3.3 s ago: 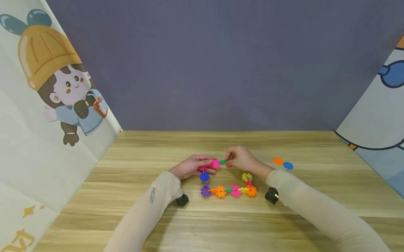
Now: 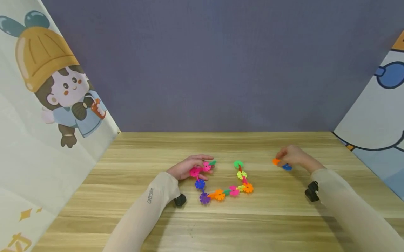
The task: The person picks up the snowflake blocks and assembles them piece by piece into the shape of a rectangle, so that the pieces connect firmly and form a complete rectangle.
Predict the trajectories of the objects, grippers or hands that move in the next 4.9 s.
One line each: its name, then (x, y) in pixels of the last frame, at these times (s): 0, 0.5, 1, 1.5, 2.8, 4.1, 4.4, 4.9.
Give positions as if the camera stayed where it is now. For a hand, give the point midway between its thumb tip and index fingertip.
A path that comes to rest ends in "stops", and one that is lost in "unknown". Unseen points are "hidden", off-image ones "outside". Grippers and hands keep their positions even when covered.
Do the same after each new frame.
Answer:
multicolored snowflake block frame: (227, 192) (228, 194) (230, 184) (227, 188) (229, 192) (225, 196) (224, 197) (224, 194)
orange snowflake block: (276, 162) (273, 163) (255, 147) (240, 152) (225, 161) (217, 168) (217, 169) (218, 166)
right hand: (280, 163) (277, 163) (256, 148) (243, 152) (227, 160) (221, 166) (223, 167) (236, 159)

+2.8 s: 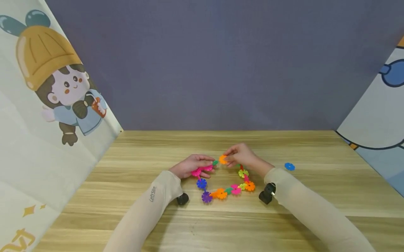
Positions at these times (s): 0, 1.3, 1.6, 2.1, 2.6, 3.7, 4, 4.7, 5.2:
multicolored snowflake block frame: (229, 190) (224, 194) (223, 195) (223, 192) (224, 193) (224, 192) (225, 192) (224, 197) (224, 198)
dark green snowflake block: (215, 163) (212, 168) (212, 169) (211, 166) (211, 166) (211, 166) (212, 166) (212, 169) (212, 171)
orange snowflake block: (223, 160) (217, 166) (217, 167) (218, 164) (218, 164) (218, 164) (218, 164) (218, 167) (218, 168)
light blue snowflake block: (290, 167) (290, 167) (290, 167) (290, 167) (290, 167) (284, 167) (285, 167) (273, 169) (257, 169)
right hand: (226, 158) (220, 165) (222, 165) (235, 158) (256, 157) (287, 166) (289, 169) (277, 169) (262, 167)

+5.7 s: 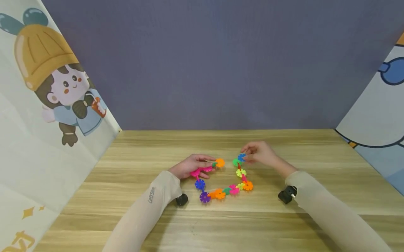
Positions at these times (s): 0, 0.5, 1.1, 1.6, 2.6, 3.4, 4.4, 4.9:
multicolored snowflake block frame: (227, 191) (227, 186) (227, 186) (228, 189) (229, 182) (226, 186) (229, 185) (230, 183)
light blue snowflake block: (242, 157) (231, 152) (227, 153) (228, 155) (228, 150) (225, 153) stops
right hand: (246, 157) (234, 154) (230, 155) (232, 157) (230, 153) (230, 153) (235, 156) (238, 151)

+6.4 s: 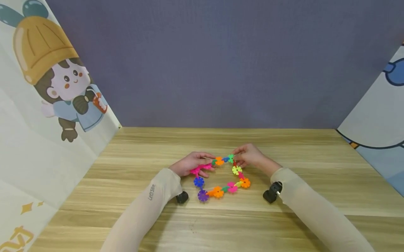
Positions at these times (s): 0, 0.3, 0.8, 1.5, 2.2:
multicolored snowflake block frame: (225, 189) (224, 190) (225, 189) (242, 176) (257, 164)
dark green snowflake block: (213, 162) (214, 163) (215, 162) (237, 148) (250, 139)
orange snowflake block: (219, 161) (219, 162) (221, 162) (243, 149) (256, 140)
light blue snowflake block: (225, 160) (226, 160) (228, 159) (250, 149) (263, 139)
left hand: (215, 160) (215, 161) (214, 161) (217, 159) (234, 149)
right hand: (235, 156) (235, 157) (237, 155) (261, 148) (276, 146)

